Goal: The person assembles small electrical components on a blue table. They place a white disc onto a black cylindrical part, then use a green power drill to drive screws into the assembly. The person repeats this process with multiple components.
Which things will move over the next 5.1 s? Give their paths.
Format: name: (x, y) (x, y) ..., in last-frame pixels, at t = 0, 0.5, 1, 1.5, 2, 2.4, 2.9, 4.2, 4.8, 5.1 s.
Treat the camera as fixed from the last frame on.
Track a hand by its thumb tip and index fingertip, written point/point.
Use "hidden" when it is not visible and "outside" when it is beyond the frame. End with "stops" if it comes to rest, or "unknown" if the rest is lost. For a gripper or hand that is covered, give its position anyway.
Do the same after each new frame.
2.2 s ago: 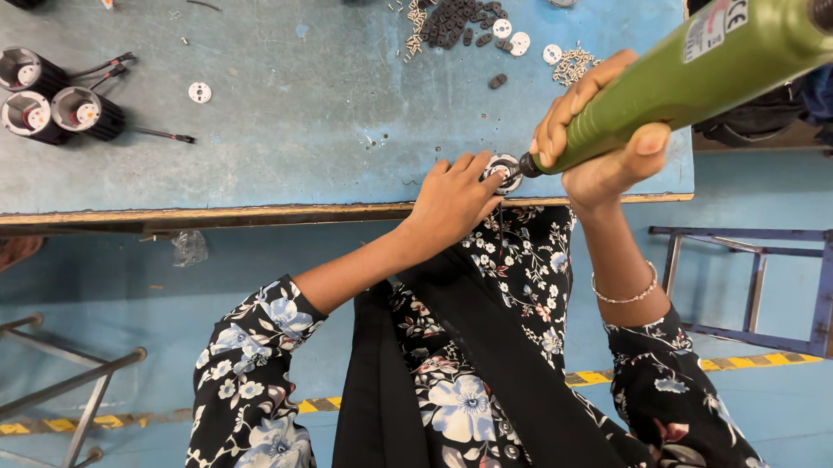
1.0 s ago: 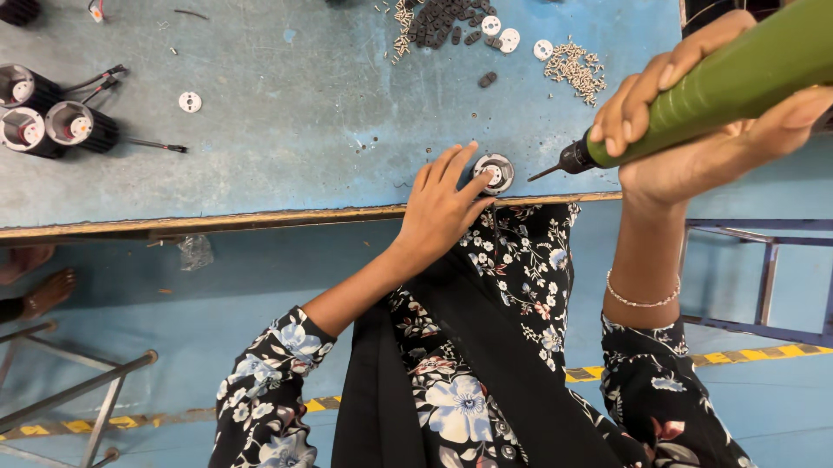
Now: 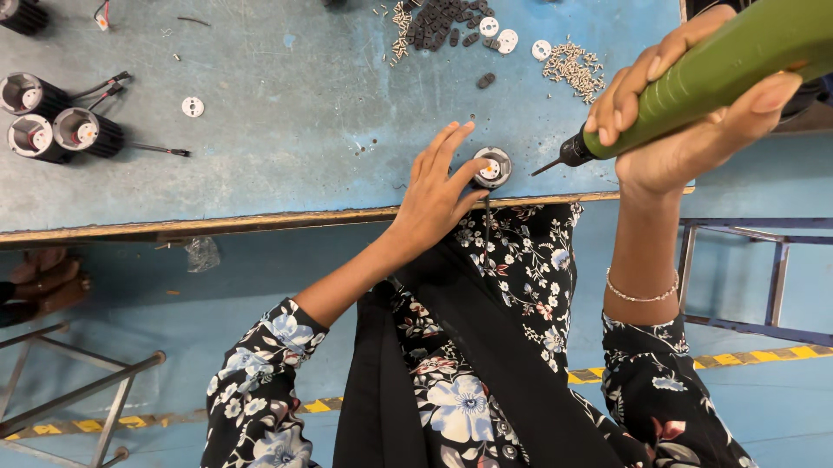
green power drill: (709, 75) (700, 77) (699, 77) (699, 65) (737, 30) (627, 17) stops
black cylindrical housing with white disc: (491, 168) (490, 169) (489, 169) (483, 168) (490, 172) (497, 184) (497, 186) (497, 178) stops
left hand: (485, 194)/(486, 165) (489, 196)/(487, 174) (485, 194)/(485, 179) (489, 194)/(465, 132) (494, 198)/(473, 150) (495, 209)/(480, 162) (471, 209)/(483, 177) (498, 199)/(494, 154) (495, 197)/(491, 154) (503, 198)/(488, 156)
right hand: (789, 109)/(663, 82) (771, 112)/(652, 82) (755, 112)/(647, 85) (774, 95)/(658, 70) (689, 111)/(719, 66) (501, 212)/(507, 155) (487, 212)/(498, 164) (483, 211)/(500, 170) (488, 205)/(491, 179) (495, 206)/(502, 175)

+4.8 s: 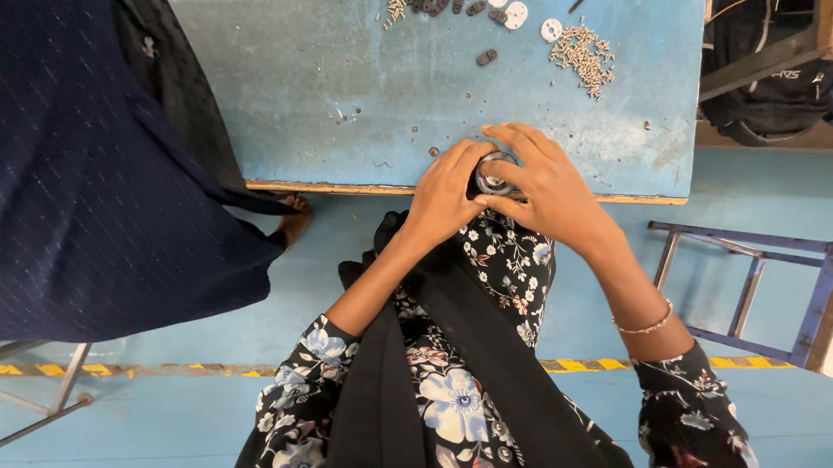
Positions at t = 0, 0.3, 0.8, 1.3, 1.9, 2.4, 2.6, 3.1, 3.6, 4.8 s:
green power drill: (577, 5) (577, 5) (577, 5) (577, 5) (577, 5) (612, 56) (628, 79) (673, 143) (631, 128) (625, 128)
left hand: (490, 193)/(491, 147) (498, 195)/(487, 149) (499, 196)/(488, 150) (497, 194)/(490, 151) (499, 191)/(489, 153) (507, 199)/(487, 154) (508, 197)/(485, 153) (505, 201)/(491, 139) (505, 192)/(490, 144) (505, 191)/(492, 143)
right hand: (481, 203)/(488, 174) (488, 205)/(500, 172) (491, 200)/(499, 177) (491, 200)/(502, 170) (495, 198)/(497, 177) (667, 35)/(696, 17) (702, 43)/(698, 32) (828, 166)/(728, 107) (768, 187)/(655, 87) (755, 177)/(644, 83)

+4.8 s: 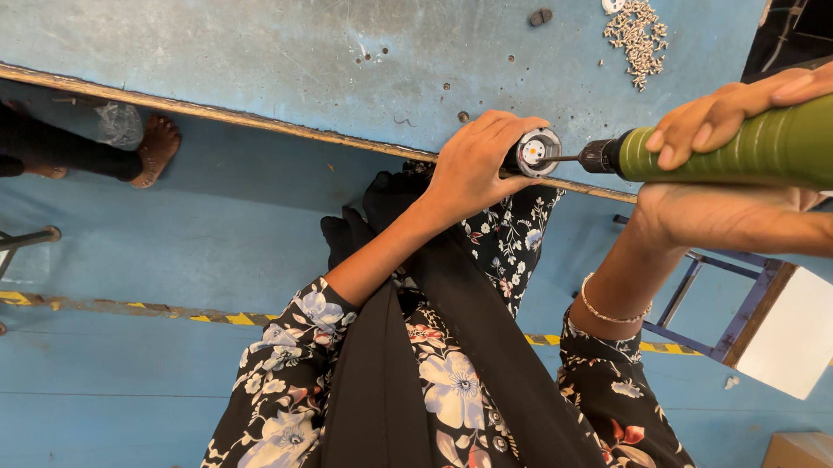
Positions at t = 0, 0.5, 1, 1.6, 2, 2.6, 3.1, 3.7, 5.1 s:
green power drill: (729, 149) (739, 141) (764, 143) (822, 55) stops
left hand: (536, 179)/(541, 124) (537, 179)/(541, 124) (537, 181)/(540, 123) (536, 180)/(538, 120) (535, 177)/(536, 119) (536, 180)/(535, 119) (498, 174)/(520, 138) (498, 176)/(525, 130) (513, 189)/(529, 157)
right hand: outside/(772, 104) outside/(753, 107) outside/(813, 101) (602, 186)/(592, 141) (549, 188)/(534, 155) (544, 182)/(553, 141) (522, 178)/(543, 143) (520, 169)/(543, 137) (497, 162)/(545, 138)

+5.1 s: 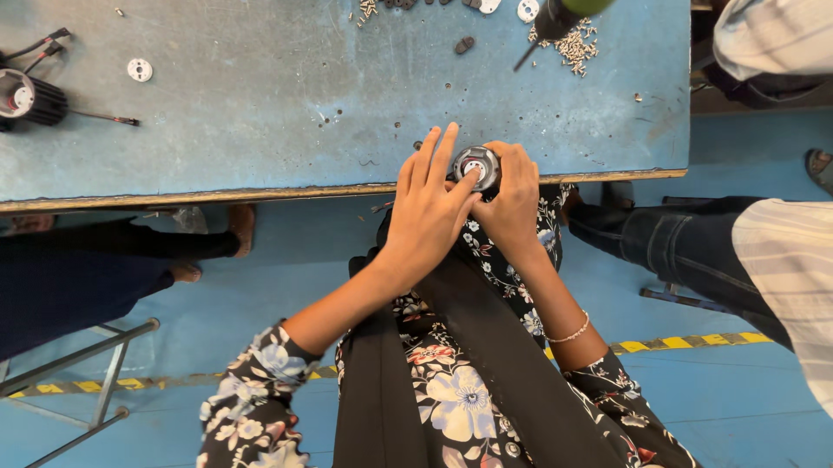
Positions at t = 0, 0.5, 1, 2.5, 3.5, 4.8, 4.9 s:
left hand: (471, 202)/(473, 171) (459, 193)/(458, 174) (457, 186)/(458, 161) (468, 188)/(470, 156) (459, 186)/(474, 165) (499, 197)/(465, 165) (499, 198)/(464, 167)
right hand: (456, 183)/(487, 150) (467, 177)/(487, 156) (476, 189)/(476, 159) (475, 193)/(484, 164) (486, 189)/(478, 147) (500, 193)/(500, 166) (499, 194)/(505, 169)

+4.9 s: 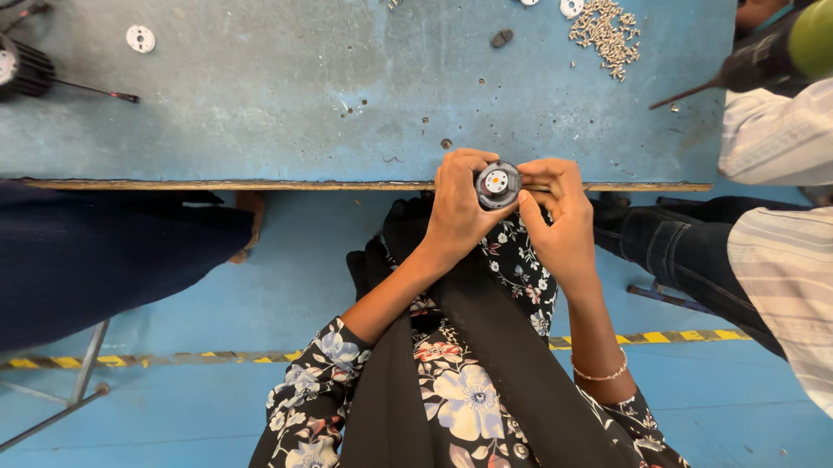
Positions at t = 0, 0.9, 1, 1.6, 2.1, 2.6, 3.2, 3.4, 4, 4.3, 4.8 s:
left hand: (519, 197)/(487, 164) (519, 188)/(486, 161) (519, 187)/(486, 162) (519, 186)/(486, 162) (525, 189)/(486, 159) (518, 187)/(487, 163) (521, 188)/(489, 161) (519, 190)/(490, 161) (518, 189)/(486, 159) (508, 206)/(487, 158) (478, 207)/(487, 181)
right hand: (522, 194)/(529, 169) (522, 199)/(502, 171) (527, 201)/(501, 171) (526, 208)/(506, 179) (522, 211)/(498, 180) (520, 201)/(498, 188) (523, 205)/(497, 184) (522, 201)/(501, 187) (521, 204)/(497, 186) (512, 213)/(508, 151) (500, 210)/(501, 158)

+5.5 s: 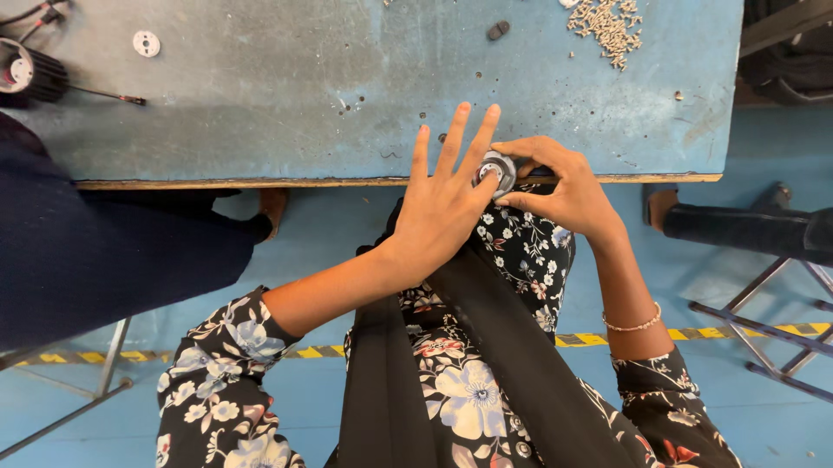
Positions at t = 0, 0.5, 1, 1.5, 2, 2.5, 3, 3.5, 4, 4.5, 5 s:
black cylindrical housing with white disc: (495, 174) (495, 173) (494, 169) (487, 146) (485, 148) (482, 148) (484, 148) (492, 143) (484, 140) stops
left hand: (475, 188)/(482, 175) (475, 191)/(485, 172) (481, 185)/(479, 169) (458, 177)/(472, 153) (454, 185)/(478, 147) (453, 171)/(469, 153) (458, 173)/(464, 152) (479, 183)/(486, 141) (478, 181)/(481, 143) (476, 175)/(471, 157) (475, 169)/(475, 149)
right hand: (502, 204)/(501, 148) (502, 171)/(499, 149) (517, 198)/(495, 146) (476, 172)/(497, 124) (470, 175)/(496, 128) (474, 178)/(496, 129) (474, 176)/(497, 133) (483, 171)/(501, 128) (512, 150)/(509, 116) (573, 49)/(577, 49) (615, 62)/(623, 56)

